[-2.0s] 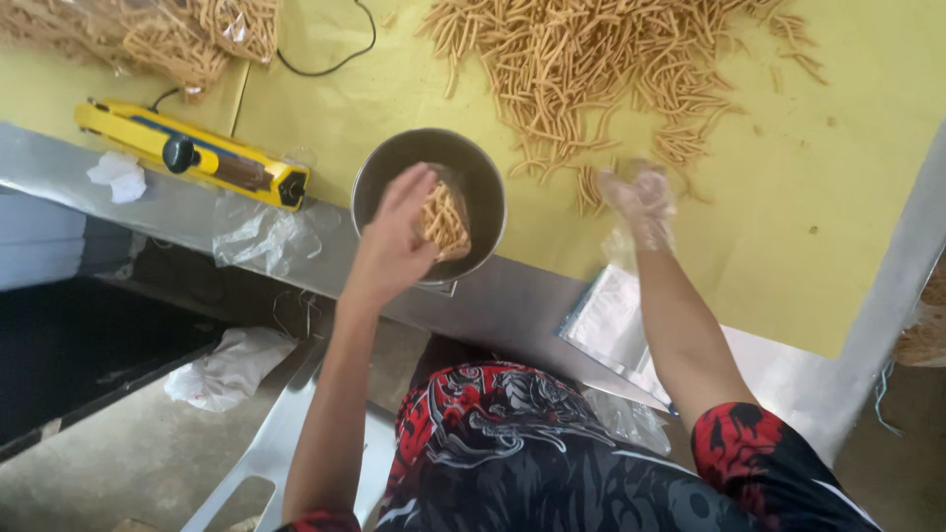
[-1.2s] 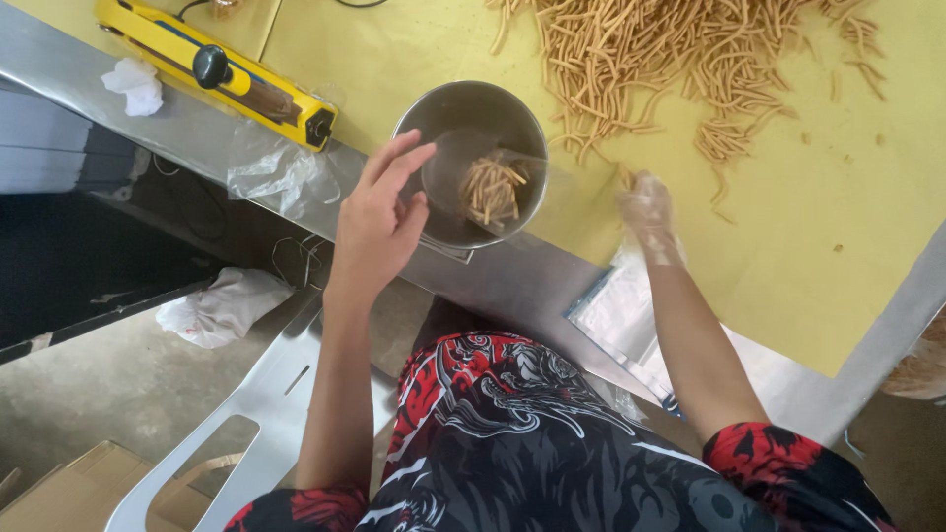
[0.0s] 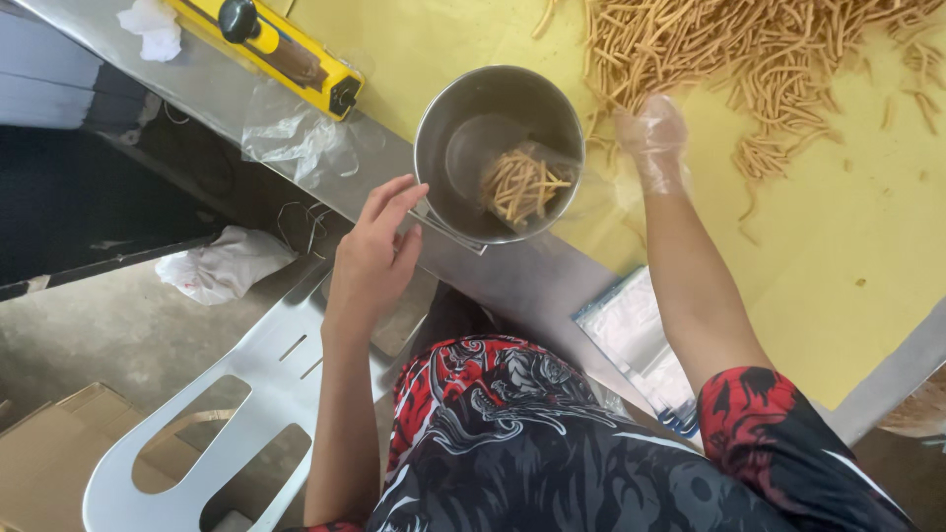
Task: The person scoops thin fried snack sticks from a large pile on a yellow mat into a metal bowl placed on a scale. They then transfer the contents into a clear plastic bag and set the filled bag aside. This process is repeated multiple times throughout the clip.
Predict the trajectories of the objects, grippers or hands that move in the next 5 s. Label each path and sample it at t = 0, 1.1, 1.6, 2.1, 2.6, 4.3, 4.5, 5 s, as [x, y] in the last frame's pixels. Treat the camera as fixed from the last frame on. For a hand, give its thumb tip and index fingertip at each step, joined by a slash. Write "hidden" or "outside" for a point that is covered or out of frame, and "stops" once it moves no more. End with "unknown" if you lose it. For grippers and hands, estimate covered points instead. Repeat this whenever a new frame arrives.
clear plastic snack bag: [522, 185] [517, 176] outside outside stops
clear plastic snack bag: hidden hidden hidden hidden [612, 330] [677, 6] [713, 5] [708, 53]
left hand: [416, 234]/[420, 185] [540, 195]/[554, 145] outside [587, 130]/[589, 108] [655, 398]/[653, 391] [661, 34]/[672, 33] [706, 47]/[717, 31] [730, 96]/[768, 46]
right hand: [623, 117]/[643, 120] [726, 163]/[760, 141] [711, 253]/[714, 238] [747, 353]/[762, 347] [750, 500]/[752, 497] outside outside outside

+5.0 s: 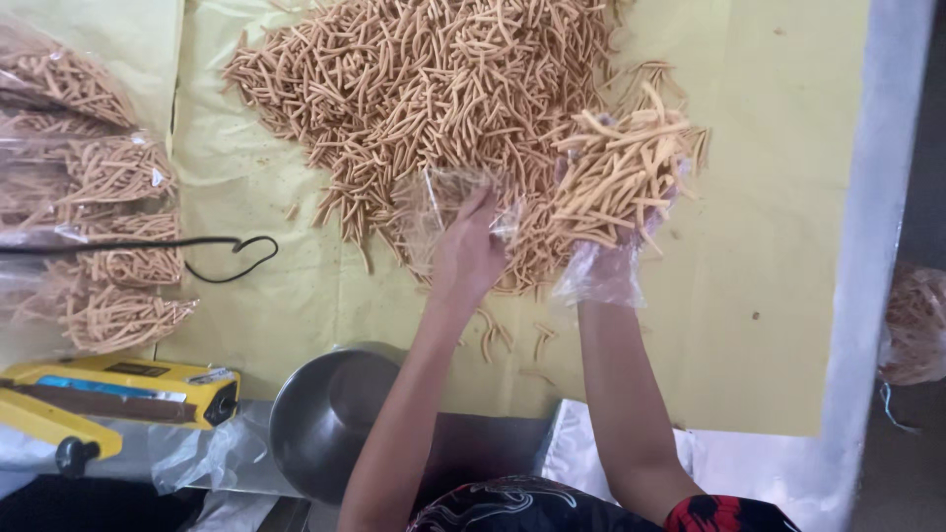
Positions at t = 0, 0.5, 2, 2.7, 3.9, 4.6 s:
clear plastic snack bag: [451, 219] [496, 232] [535, 273] [388, 479] [391, 417] [417, 374]
handful of snack sticks: [621, 170] [559, 197] hidden hidden hidden hidden
left hand: [489, 238]/[493, 190] [514, 263]/[487, 183] [528, 305]/[511, 226] [374, 505]/[370, 409] [387, 436]/[379, 390] [389, 360]/[400, 337]
right hand: [644, 177]/[613, 144] [598, 221]/[599, 167] [600, 256]/[597, 218] [641, 311]/[642, 306] [526, 279]/[524, 257] [403, 432]/[406, 411]

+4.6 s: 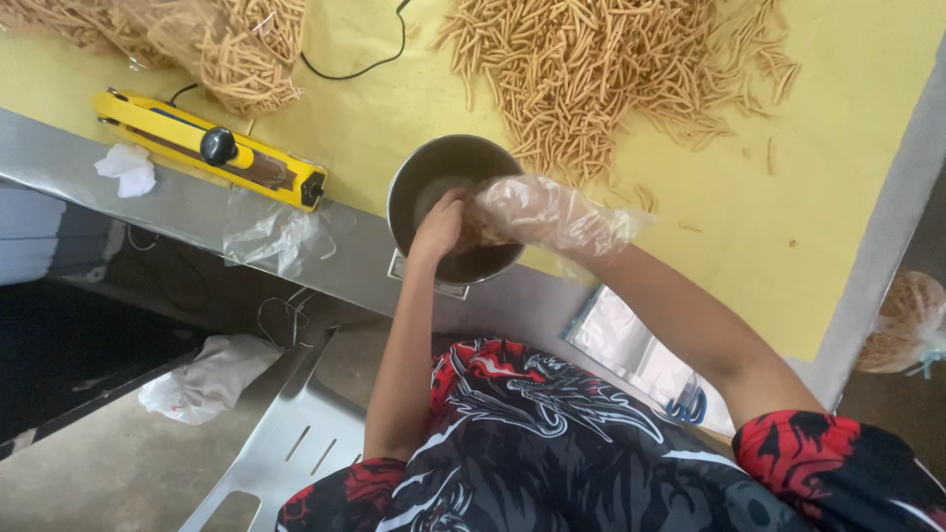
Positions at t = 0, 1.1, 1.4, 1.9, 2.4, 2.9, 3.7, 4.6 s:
clear plastic snack bag: [479, 222] [487, 212] [487, 212] [487, 212] [487, 212] [493, 201] [493, 210] hidden
left hand: [457, 200]/[468, 188] [371, 235]/[366, 202] [405, 214]/[387, 176] [545, 206]/[544, 183] [454, 201]/[441, 176] [492, 194]/[484, 168] [535, 215]/[521, 168] unknown
right hand: [482, 237]/[484, 227] [732, 61]/[749, 43] [688, 114]/[686, 111] [587, 187]/[600, 185] [554, 208]/[567, 207] [562, 193]/[567, 195] [617, 172]/[618, 159] [603, 236]/[604, 217]

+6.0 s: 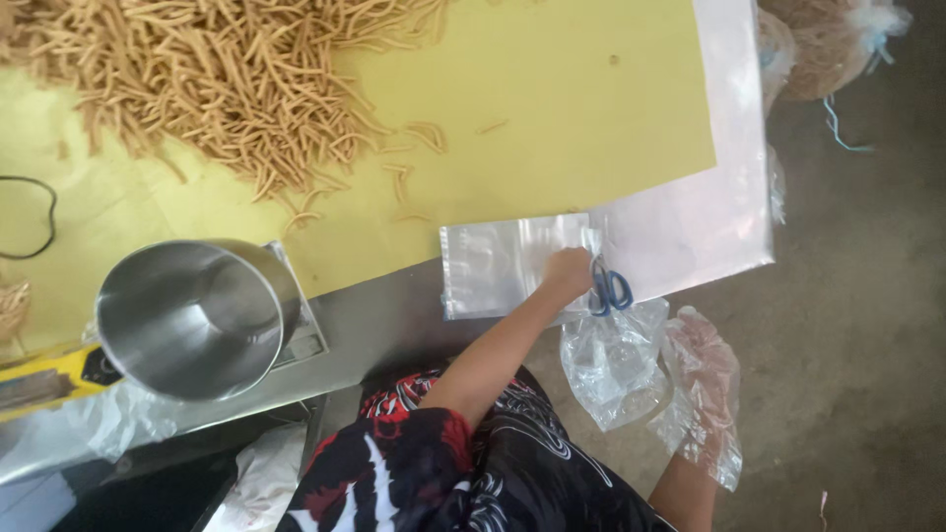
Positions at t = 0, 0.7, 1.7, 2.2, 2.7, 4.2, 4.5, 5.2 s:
clear plastic snack bag: [514, 263] [203, 149] [175, 94] [192, 105] [145, 84] [223, 104] [98, 172] [212, 303]
handful of snack sticks: hidden hidden [294, 19] [185, 23] hidden hidden hidden hidden
left hand: [590, 281]/[585, 273] [161, 204]/[138, 172] [231, 120]/[203, 52] [254, 114]/[173, 40] [170, 131]/[76, 47] [248, 128]/[149, 58] [115, 223]/[9, 127] [205, 332]/[172, 277]
right hand: [687, 329]/[681, 321] [487, 178]/[459, 201] outside outside [408, 175]/[370, 217] [239, 33]/[236, 5] [455, 58]/[441, 25] [499, 161]/[494, 151]

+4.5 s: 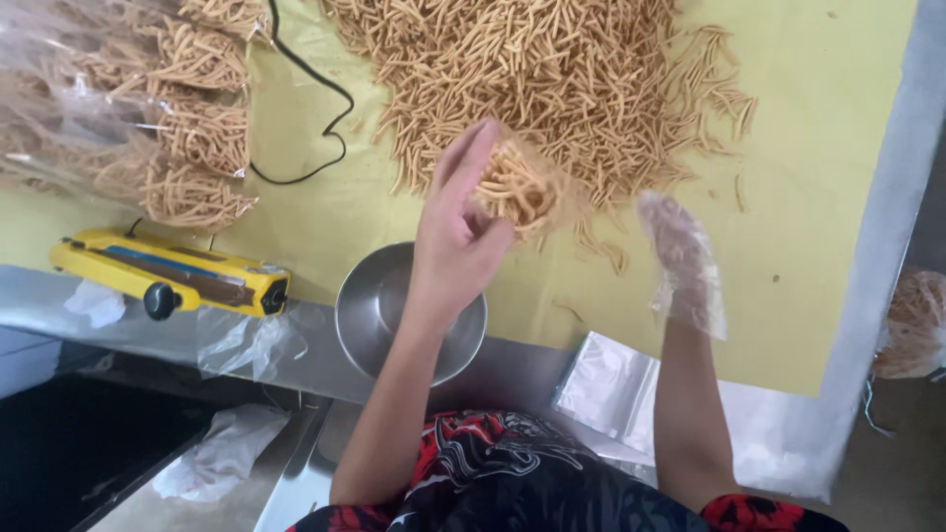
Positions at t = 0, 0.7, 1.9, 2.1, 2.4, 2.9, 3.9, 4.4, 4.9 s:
clear plastic snack bag: [514, 185] [453, 297] [440, 297] [440, 297] [440, 297] [440, 297] [440, 297] [459, 286] [477, 276]
left hand: [499, 224]/[493, 128] [427, 315]/[452, 265] [422, 329]/[413, 286] [374, 338]/[358, 298] [373, 354]/[357, 315] [392, 352]/[380, 316] [415, 326]/[408, 292] [459, 346]/[464, 327] [470, 292]/[462, 250]
right hand: [671, 201]/[688, 180] [643, 282]/[639, 272] [585, 232]/[595, 224] [586, 241]/[597, 235] [587, 233]/[595, 228] [545, 211]/[547, 200] [630, 206]/[635, 204] [677, 323]/[685, 315] [621, 309]/[632, 296]

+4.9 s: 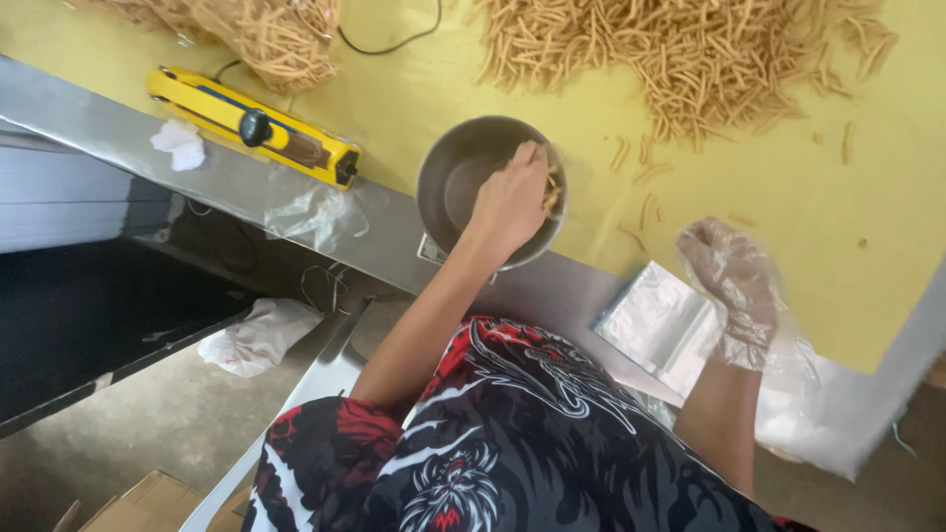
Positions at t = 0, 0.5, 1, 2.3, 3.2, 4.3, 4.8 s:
clear plastic snack bag: [544, 185] [358, 25] outside stops
clear plastic snack bag: hidden hidden hidden [615, 309] [662, 266] [640, 31] [650, 26]
handful of snack sticks: hidden hidden hidden hidden hidden [714, 26] [727, 3]
left hand: [538, 196]/[537, 152] outside outside [671, 359]/[664, 352] [633, 267]/[649, 241] [647, 70]/[671, 23] [674, 72]/[670, 5]
right hand: [682, 245]/[693, 238] [652, 225]/[659, 225] [682, 263]/[690, 259] [682, 389]/[679, 373] [657, 203]/[644, 196] [751, 31]/[724, 18] outside

